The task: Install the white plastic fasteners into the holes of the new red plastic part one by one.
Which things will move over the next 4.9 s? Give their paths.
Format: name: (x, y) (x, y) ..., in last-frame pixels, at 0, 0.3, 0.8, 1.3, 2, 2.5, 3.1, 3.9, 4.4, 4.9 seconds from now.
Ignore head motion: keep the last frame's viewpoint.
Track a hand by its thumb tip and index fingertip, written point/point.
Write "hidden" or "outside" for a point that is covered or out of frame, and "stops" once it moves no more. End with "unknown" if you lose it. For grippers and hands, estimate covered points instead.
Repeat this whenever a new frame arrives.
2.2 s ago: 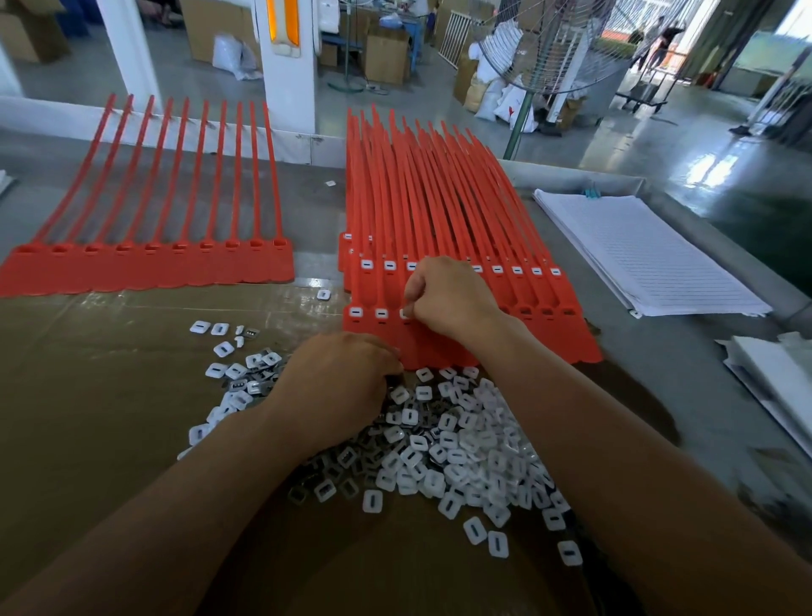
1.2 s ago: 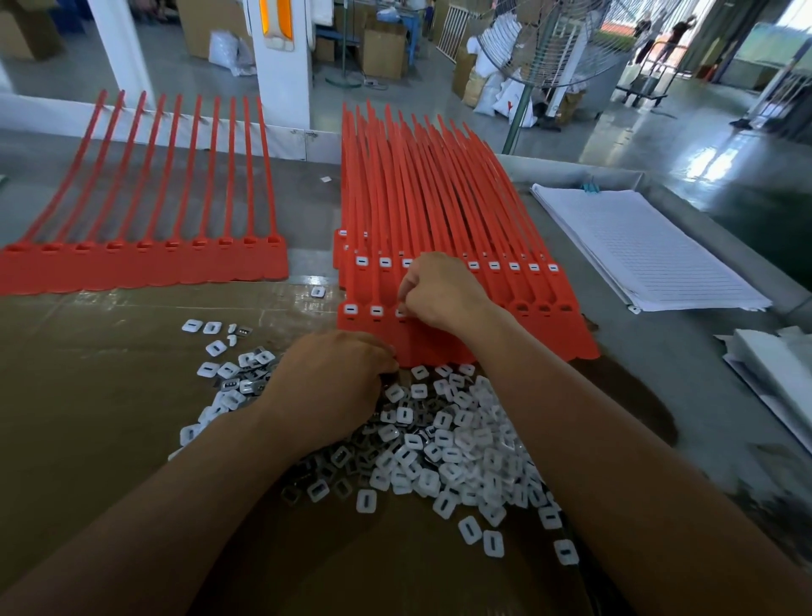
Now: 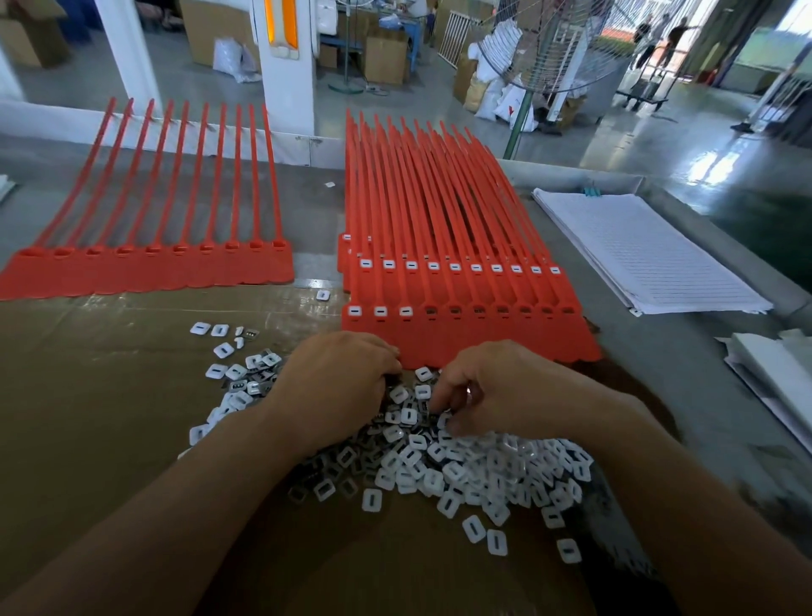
white plastic fastener: hidden hidden (437, 417) (450, 365) (431, 309) stops
left hand: (390, 355)/(421, 345) (390, 356)/(421, 346) (391, 358)/(422, 346) (387, 360)/(419, 348) (379, 368)/(410, 362) (383, 365)/(414, 362) (384, 364)/(422, 349) (383, 367)/(416, 358) (385, 361)/(420, 352) (389, 355)/(420, 347)
right hand: (437, 426)/(417, 409) (434, 438)/(416, 421) (426, 412)/(437, 415) (432, 376)/(431, 362) (426, 301)/(419, 299) (425, 303)/(419, 299) (422, 313)/(414, 307) (421, 317)/(417, 309) (434, 310)/(422, 299) (445, 400)/(438, 389)

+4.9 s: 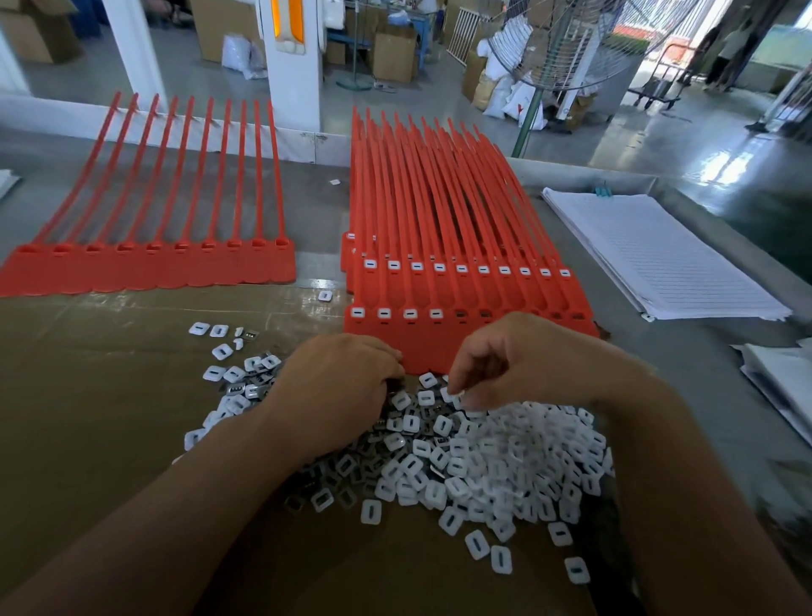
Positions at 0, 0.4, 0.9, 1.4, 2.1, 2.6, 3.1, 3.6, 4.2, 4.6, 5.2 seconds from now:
white plastic fastener: hidden hidden (459, 396) (466, 308) (460, 314) (459, 317) (461, 316) stops
left hand: (392, 358)/(425, 349) (392, 357)/(422, 349) (395, 358)/(425, 351) (390, 362)/(428, 352) (385, 362)/(424, 355) (388, 364)/(424, 353) (393, 359)/(431, 348) (378, 375)/(413, 369) (396, 354)/(428, 344) (393, 356)/(423, 349) (396, 358)/(426, 351)
right hand: (450, 406)/(443, 395) (456, 439)/(450, 427) (450, 400)/(452, 392) (465, 304)/(464, 302) (455, 310)/(459, 310) (460, 312)/(454, 313) (459, 312)/(456, 307) (457, 306)/(458, 300) (479, 371)/(473, 360) (472, 446)/(458, 423) (459, 415)/(459, 418)

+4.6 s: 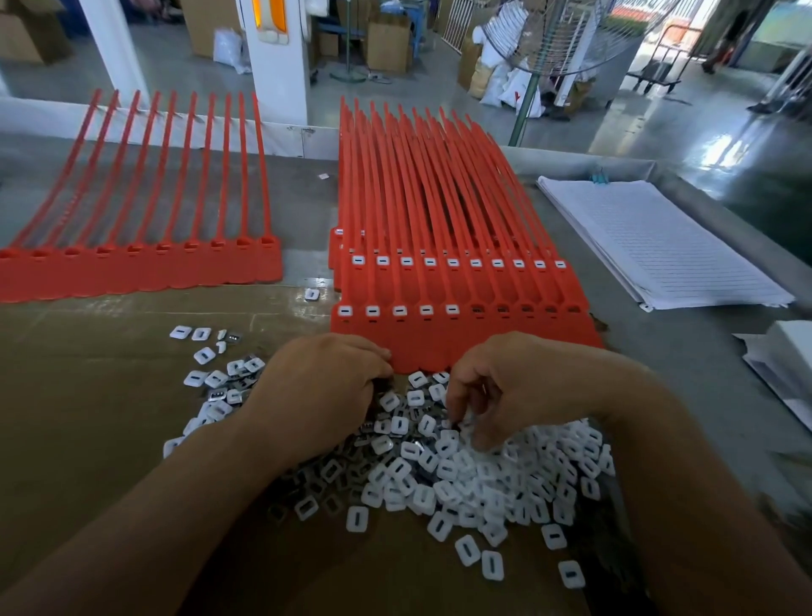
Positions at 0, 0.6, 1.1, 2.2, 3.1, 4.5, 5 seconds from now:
white plastic fastener: hidden (457, 420) (492, 321) (478, 308) (476, 307) (474, 317) (475, 315)
left hand: (379, 357)/(411, 349) (381, 359)/(414, 351) (382, 356)/(419, 346) (378, 359)/(418, 350) (378, 352)/(416, 347) (349, 408)/(390, 393) (367, 370)/(405, 363)
right hand: (461, 449)/(445, 426) (447, 417)/(446, 420) (479, 324)/(476, 311) (475, 300)/(472, 299) (471, 298)/(469, 301) (465, 311)/(473, 305) (470, 307)/(480, 302)

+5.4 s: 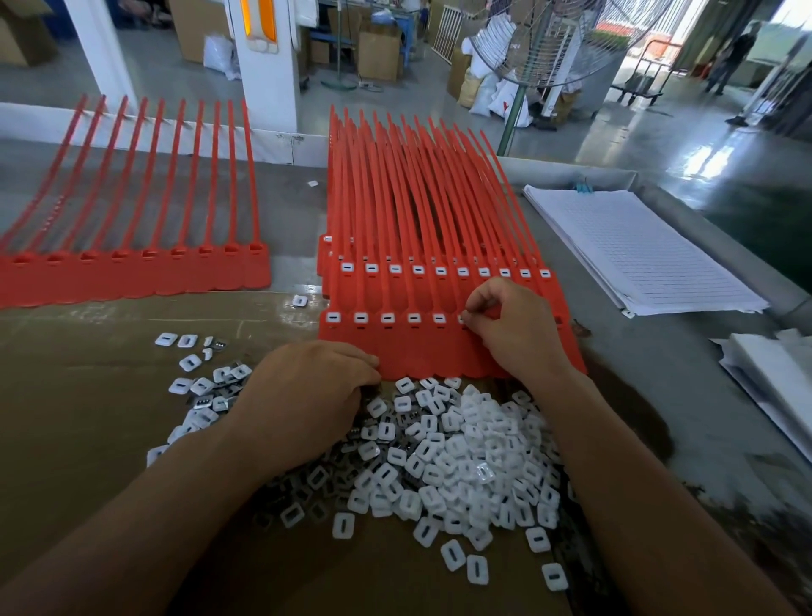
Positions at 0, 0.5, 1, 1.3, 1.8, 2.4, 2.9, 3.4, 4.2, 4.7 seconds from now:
white plastic fastener: hidden hidden hidden hidden (452, 447) (483, 319) (494, 306) (489, 320) stops
left hand: (355, 375)/(389, 370) (363, 368)/(401, 357) (367, 363)/(401, 354) (367, 363)/(401, 354) (369, 365)/(404, 355) (369, 361)/(407, 352) (369, 364)/(406, 355) (372, 361)/(408, 353) stops
right hand: (459, 310)/(466, 306) (459, 307)/(465, 306) (445, 372)/(443, 366) (448, 457)/(435, 434) (445, 460)/(439, 445) (479, 321)/(477, 313) (491, 296)/(489, 298) (483, 309)/(482, 319) (482, 313)/(484, 311) (483, 307)/(484, 302)

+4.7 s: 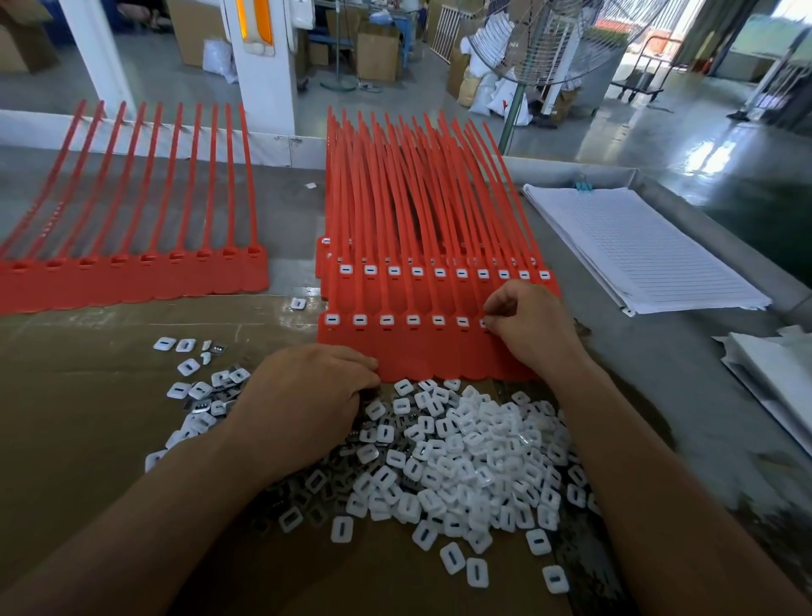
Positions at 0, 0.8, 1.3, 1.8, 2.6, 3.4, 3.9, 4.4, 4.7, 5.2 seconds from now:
white plastic fastener: hidden hidden (468, 445) (458, 403) (515, 321) (508, 333) stops
right hand: (481, 313)/(481, 307) (464, 442)/(455, 429) (460, 460)/(457, 441) (453, 408)/(451, 401) (512, 316)/(511, 311) (501, 330)/(504, 326) (501, 327)/(505, 324) (500, 325)/(501, 323) (505, 326)/(506, 323) (499, 327)/(502, 322)

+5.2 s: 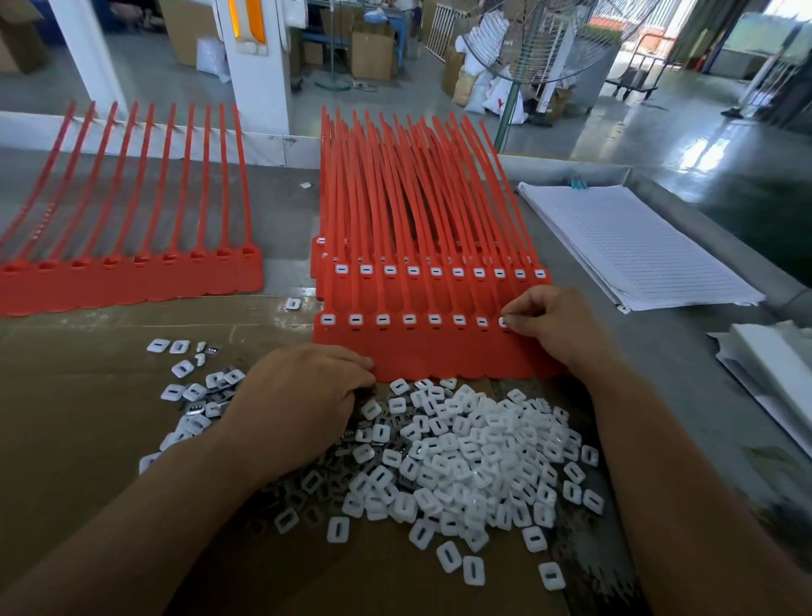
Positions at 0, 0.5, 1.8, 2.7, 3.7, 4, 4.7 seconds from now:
white plastic fastener: hidden hidden hidden hidden (485, 435) (493, 426) (504, 384)
right hand: (498, 319)/(501, 314) (499, 319)/(506, 319) (505, 317)/(508, 310) (496, 435)/(483, 410) (477, 441)/(470, 432) (484, 434)/(486, 426) (496, 396)/(482, 372)

